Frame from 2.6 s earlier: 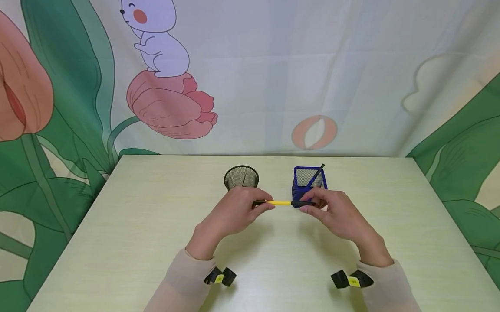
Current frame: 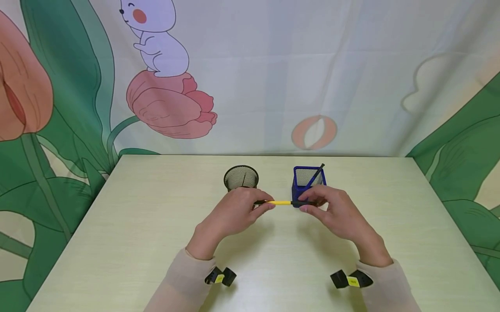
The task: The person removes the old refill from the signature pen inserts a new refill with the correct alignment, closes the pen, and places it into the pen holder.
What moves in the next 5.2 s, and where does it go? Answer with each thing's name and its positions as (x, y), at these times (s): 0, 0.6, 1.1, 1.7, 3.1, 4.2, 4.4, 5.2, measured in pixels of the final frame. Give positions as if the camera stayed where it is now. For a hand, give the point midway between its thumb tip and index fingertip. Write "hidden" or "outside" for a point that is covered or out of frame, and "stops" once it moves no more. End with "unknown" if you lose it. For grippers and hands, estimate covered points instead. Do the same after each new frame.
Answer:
yellow pen barrel with refill: (275, 203) (275, 202) (275, 201) (273, 203) (268, 208) (266, 207) stops

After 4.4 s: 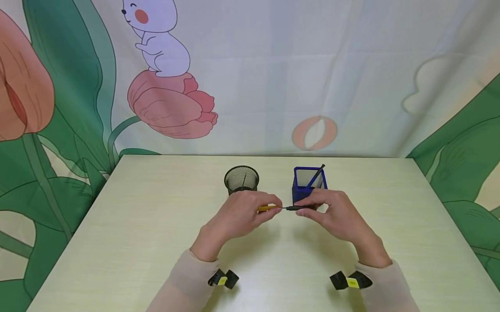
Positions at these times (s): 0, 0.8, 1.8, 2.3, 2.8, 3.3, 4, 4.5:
yellow pen barrel with refill: (266, 208) (266, 206) (264, 207) (263, 206) (262, 204) (259, 204) (258, 202) (256, 200)
black pen grip section: (300, 208) (300, 204) (299, 204) (299, 204) (302, 203) (304, 203) stops
left hand: (271, 204) (272, 201) (270, 202) (270, 201) (268, 200) (267, 199) stops
right hand: (286, 205) (287, 200) (288, 200) (288, 201) (291, 200) (292, 199) (294, 198) (296, 197)

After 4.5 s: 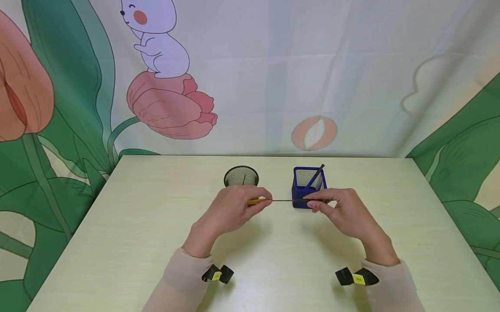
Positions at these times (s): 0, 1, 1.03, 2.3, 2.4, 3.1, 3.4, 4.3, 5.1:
black pen grip section: (306, 201) (312, 198) (312, 198) (309, 205) (309, 205) (308, 208) (308, 209) (306, 212) (304, 215)
right hand: (295, 198) (299, 196) (299, 196) (300, 203) (300, 203) (299, 205) (299, 206) (298, 209) (296, 211)

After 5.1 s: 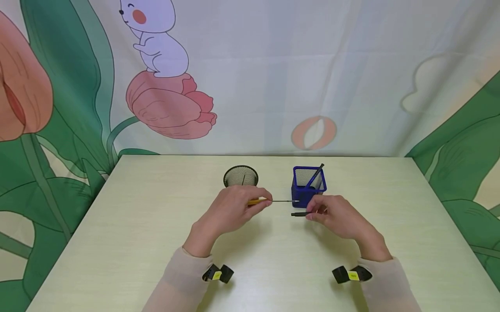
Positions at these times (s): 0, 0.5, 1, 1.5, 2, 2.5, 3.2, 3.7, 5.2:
black pen grip section: (304, 214) (302, 216) (301, 220) (301, 220) (301, 222) (300, 223) stops
right hand: (296, 210) (294, 212) (293, 214) (292, 215) (292, 216) stops

